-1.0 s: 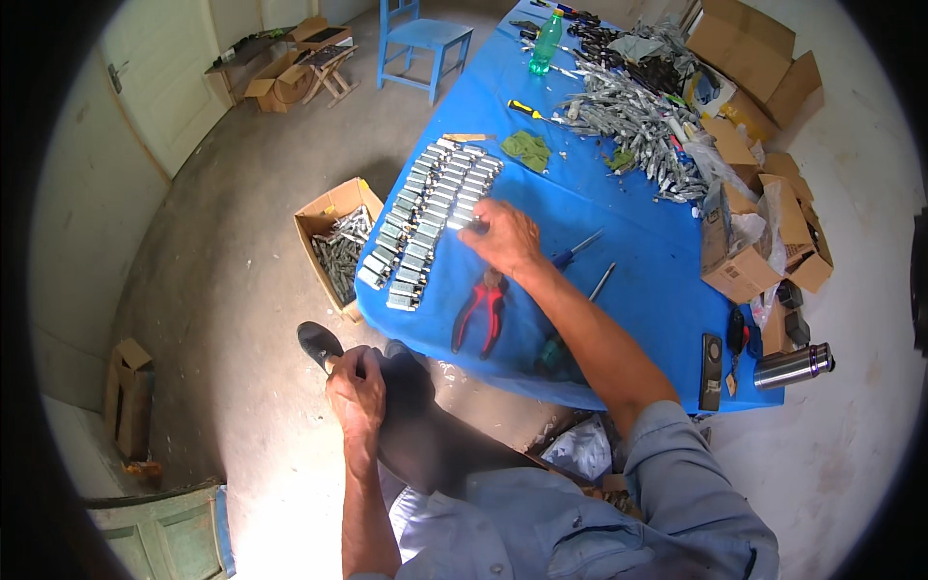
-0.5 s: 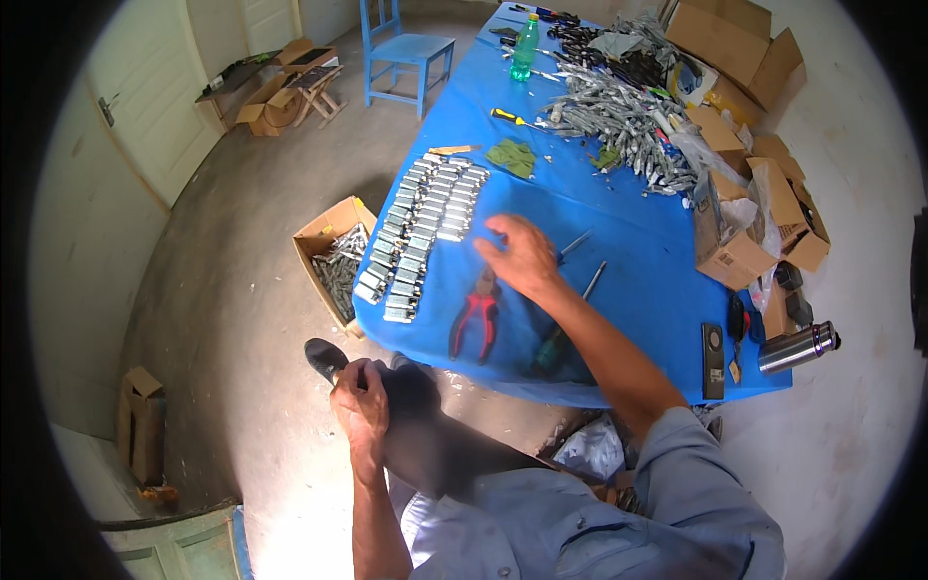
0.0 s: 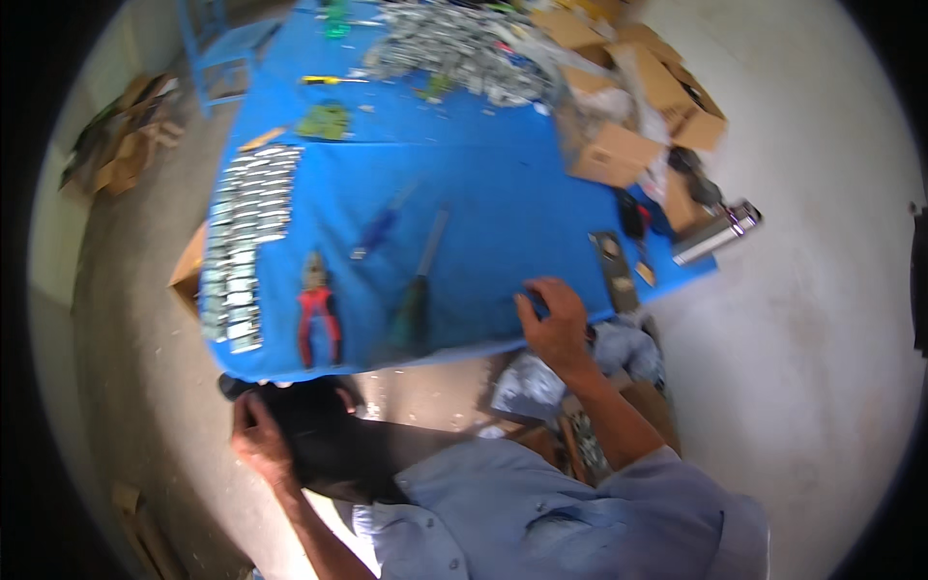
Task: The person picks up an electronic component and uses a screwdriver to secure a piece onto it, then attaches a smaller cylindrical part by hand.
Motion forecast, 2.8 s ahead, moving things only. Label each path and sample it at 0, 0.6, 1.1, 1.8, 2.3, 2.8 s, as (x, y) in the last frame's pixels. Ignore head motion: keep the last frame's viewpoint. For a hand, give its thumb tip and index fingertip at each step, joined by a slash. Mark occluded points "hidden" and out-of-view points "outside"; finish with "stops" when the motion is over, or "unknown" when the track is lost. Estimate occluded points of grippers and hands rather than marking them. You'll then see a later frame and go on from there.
black smartphone: (613, 271) (612, 271) (614, 296) (622, 288) (597, 284) (592, 292)
right hand: (528, 294)/(535, 285) (605, 306)/(637, 288) (602, 329)/(638, 298) (641, 305)/(608, 281) (629, 286)/(578, 268) (627, 292)/(573, 277)

